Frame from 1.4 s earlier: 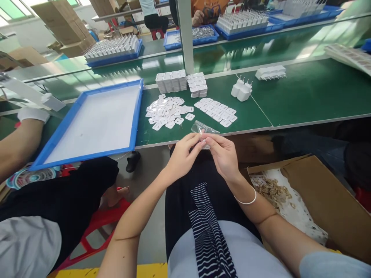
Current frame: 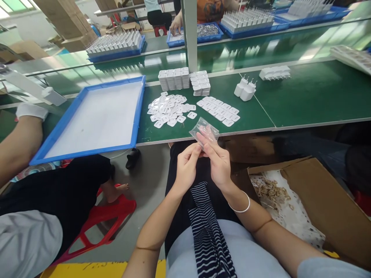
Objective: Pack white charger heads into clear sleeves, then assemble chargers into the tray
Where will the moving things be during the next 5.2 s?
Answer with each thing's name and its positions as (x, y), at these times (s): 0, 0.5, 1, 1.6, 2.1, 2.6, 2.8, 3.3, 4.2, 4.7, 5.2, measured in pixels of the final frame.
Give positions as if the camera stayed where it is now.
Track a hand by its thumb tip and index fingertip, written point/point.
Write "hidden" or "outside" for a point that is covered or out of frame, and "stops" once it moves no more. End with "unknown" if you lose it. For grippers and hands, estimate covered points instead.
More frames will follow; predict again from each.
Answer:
clear film sheet with white plates: (204, 134) (204, 136) (218, 130) hidden hidden hidden hidden hidden hidden hidden hidden
clear film sheet with white plates: (218, 110) (218, 110) (218, 110) (218, 110) (218, 110) (216, 106) (215, 111) (208, 143) (206, 168) (205, 161) (209, 170)
left hand: (202, 147)/(210, 145) (205, 149)/(213, 148) (206, 148)/(216, 157) (172, 103)/(170, 97) (181, 112)/(183, 105) (192, 124)/(195, 118) (200, 116)/(195, 100) (198, 138)/(199, 128) (202, 158)/(202, 164) (192, 140)/(192, 149) (169, 99)/(172, 103)
right hand: (204, 145)/(197, 135) (208, 143)/(198, 138) (235, 129)/(222, 127) unknown

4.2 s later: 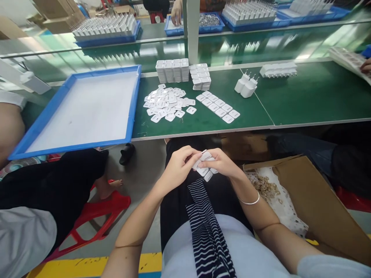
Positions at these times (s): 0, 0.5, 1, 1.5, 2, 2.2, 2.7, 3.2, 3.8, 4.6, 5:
clear film sheet with white plates: (205, 164) (205, 158) (207, 167) (206, 156) (203, 160) (202, 162) (200, 160) (205, 153) (197, 148) (194, 157) (197, 155)
left hand: (201, 154)/(201, 161) (191, 136)/(190, 145) (167, 92)/(170, 96) (202, 132)/(205, 131) (197, 150)/(205, 149) (206, 158)/(202, 158) (198, 143)/(196, 148) unknown
right hand: (197, 167)/(196, 165) (202, 166)/(199, 163) (201, 169)/(199, 165) (198, 155)/(197, 150) (196, 163)/(197, 161) (195, 164)/(196, 164) (196, 165)/(194, 161) (201, 151)/(199, 150) (194, 156)/(195, 147) (191, 164)/(192, 163) (195, 164)/(194, 160)

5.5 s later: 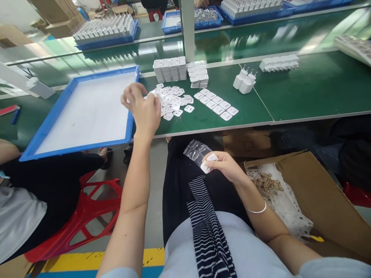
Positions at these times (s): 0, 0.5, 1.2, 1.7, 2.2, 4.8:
clear film sheet with white plates: (201, 156) (195, 161) (195, 159) (200, 173) (200, 179) hidden
pair of white square plates: (209, 161) (203, 150) (195, 147) (198, 156) (190, 165) hidden
left hand: (159, 98)/(159, 107) (192, 106)/(185, 104) (190, 156)/(183, 139) (194, 161)/(199, 153) (186, 156)/(189, 159) (220, 114)/(222, 106)
right hand: (204, 164)/(203, 161) (200, 157)/(198, 155) (194, 156)/(191, 152) (191, 167)/(190, 167) (189, 176)/(189, 176) (244, 156)/(247, 155)

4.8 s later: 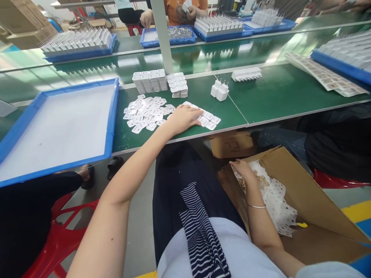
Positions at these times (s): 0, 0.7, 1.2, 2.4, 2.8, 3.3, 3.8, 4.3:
clear film sheet with white plates: (201, 116) (201, 135) (197, 152) (194, 153) (205, 144) (193, 155) (193, 144) (189, 160)
left hand: (202, 122)/(203, 114) (199, 157)/(215, 151) (198, 162)/(202, 146) (190, 157)/(193, 141) (165, 144)/(168, 145) (189, 151)/(189, 158) (152, 151)/(159, 155) (188, 159)/(187, 162)
right hand: (230, 158)/(233, 157) (213, 141)/(203, 140) (200, 152)/(194, 155) (195, 153)/(196, 152) (206, 144)/(208, 141) (191, 157)/(191, 154) (193, 155)/(191, 147) (190, 155)/(187, 161)

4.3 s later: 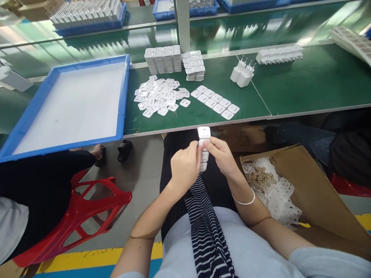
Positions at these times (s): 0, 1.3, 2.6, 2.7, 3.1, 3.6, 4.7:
clear film sheet with white plates: (203, 148) (205, 153) (215, 152) (213, 154) (191, 145) (201, 140) (201, 150)
left hand: (200, 147)/(198, 150) (189, 143)/(191, 144) (176, 92)/(162, 86) (181, 100)/(169, 87) (173, 141)/(176, 143) (183, 156)/(177, 143) (195, 156)/(197, 149)
right hand: (202, 143)/(199, 149) (202, 144)/(202, 149) (215, 137)/(212, 141) (208, 142)/(206, 146) (206, 143)/(200, 137) (190, 158)/(189, 156) (188, 164)/(190, 167)

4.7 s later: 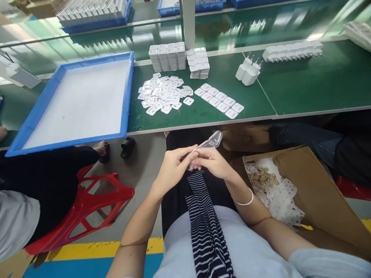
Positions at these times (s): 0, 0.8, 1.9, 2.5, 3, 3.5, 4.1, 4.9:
clear film sheet with white plates: (205, 148) (196, 156) (199, 160) (203, 168) (204, 172) (208, 178) (210, 181) (204, 178)
small white square plate: hidden (200, 144) (205, 144) (203, 148) (202, 151) (200, 155) stops
left hand: (198, 154)/(201, 147) (187, 147)/(193, 148) (193, 147)/(198, 149) (200, 148)/(204, 142) (200, 154)/(204, 150) (202, 156)/(207, 156) (206, 162)/(208, 153) (202, 155)/(206, 152)
right hand: (192, 162)/(193, 165) (198, 163)/(193, 158) (199, 148)/(197, 159) (197, 156)/(202, 166) (199, 159)/(203, 170) (199, 165)/(205, 176) (204, 151)/(209, 174) (205, 154)/(205, 174)

